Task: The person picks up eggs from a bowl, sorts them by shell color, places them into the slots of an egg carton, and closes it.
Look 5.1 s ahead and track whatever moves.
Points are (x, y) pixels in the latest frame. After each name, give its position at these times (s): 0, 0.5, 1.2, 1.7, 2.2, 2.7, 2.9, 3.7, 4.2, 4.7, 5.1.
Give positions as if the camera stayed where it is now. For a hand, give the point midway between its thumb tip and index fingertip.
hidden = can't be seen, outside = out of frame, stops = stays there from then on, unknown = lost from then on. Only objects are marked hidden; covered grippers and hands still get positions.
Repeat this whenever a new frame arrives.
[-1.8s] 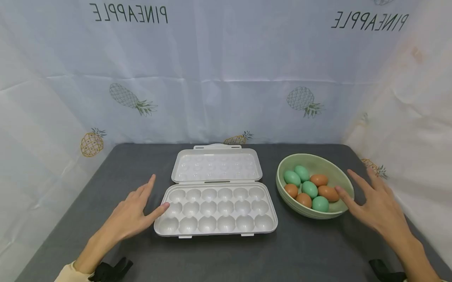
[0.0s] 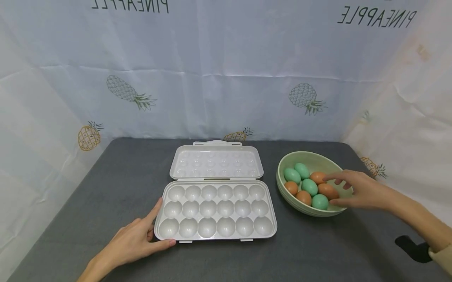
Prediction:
green egg: (320, 202) (320, 202) (320, 202) (320, 203) (319, 203) (319, 201) (320, 201) (315, 175) (289, 157) (240, 160) (202, 166)
right hand: (329, 194) (324, 203) (323, 208) (321, 207) (319, 208) (320, 207) (320, 205) (315, 178) (290, 161) (239, 162) (200, 170)

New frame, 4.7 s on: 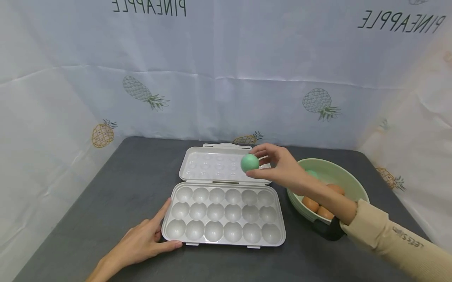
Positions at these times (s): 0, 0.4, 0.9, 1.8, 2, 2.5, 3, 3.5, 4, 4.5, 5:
green egg: (250, 163) (211, 167) (190, 179) (182, 192) stops
right hand: (250, 166) (210, 171) (187, 183) (179, 195) (179, 195) (180, 196) (181, 196) (182, 194) (190, 185) (240, 162) (286, 164)

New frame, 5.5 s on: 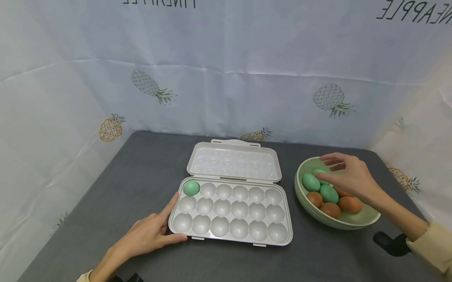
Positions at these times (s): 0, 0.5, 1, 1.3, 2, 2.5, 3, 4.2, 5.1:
green egg: (329, 193) (329, 193) (329, 193) (329, 193) (325, 190) (325, 191) (328, 190) (307, 147) (247, 151)
right hand: (320, 169) (330, 181) (332, 189) (331, 191) (333, 198) (330, 195) (333, 194) (306, 149) (246, 155)

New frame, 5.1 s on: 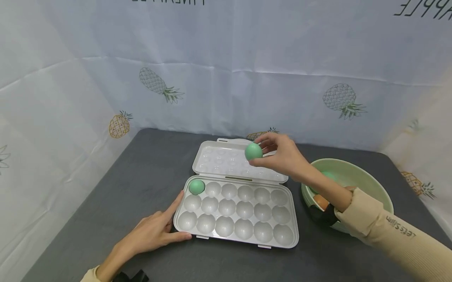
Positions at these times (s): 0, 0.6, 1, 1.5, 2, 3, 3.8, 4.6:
green egg: (254, 152) (227, 170) (215, 182) (213, 187) stops
right hand: (253, 155) (226, 175) (212, 185) (210, 192) (209, 192) (210, 191) (257, 157) (320, 156)

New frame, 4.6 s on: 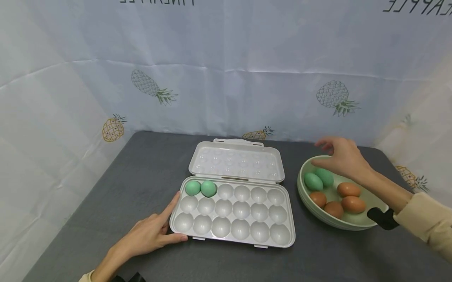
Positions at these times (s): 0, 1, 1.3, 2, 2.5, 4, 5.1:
green egg: (324, 177) (324, 177) (324, 177) (322, 175) hidden (333, 159) (291, 156)
right hand: (314, 154) (327, 169) (328, 173) (329, 178) unknown

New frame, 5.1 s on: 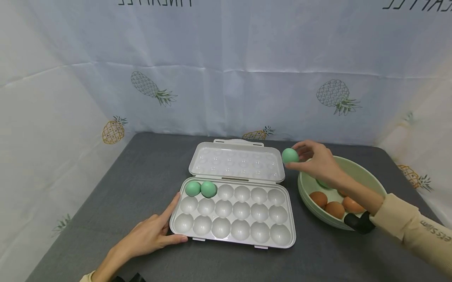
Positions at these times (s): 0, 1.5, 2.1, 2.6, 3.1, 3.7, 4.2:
green egg: (290, 157) (228, 189) stops
right hand: (290, 158) (226, 193) (224, 194) (222, 194) (222, 195) (238, 180) (297, 167)

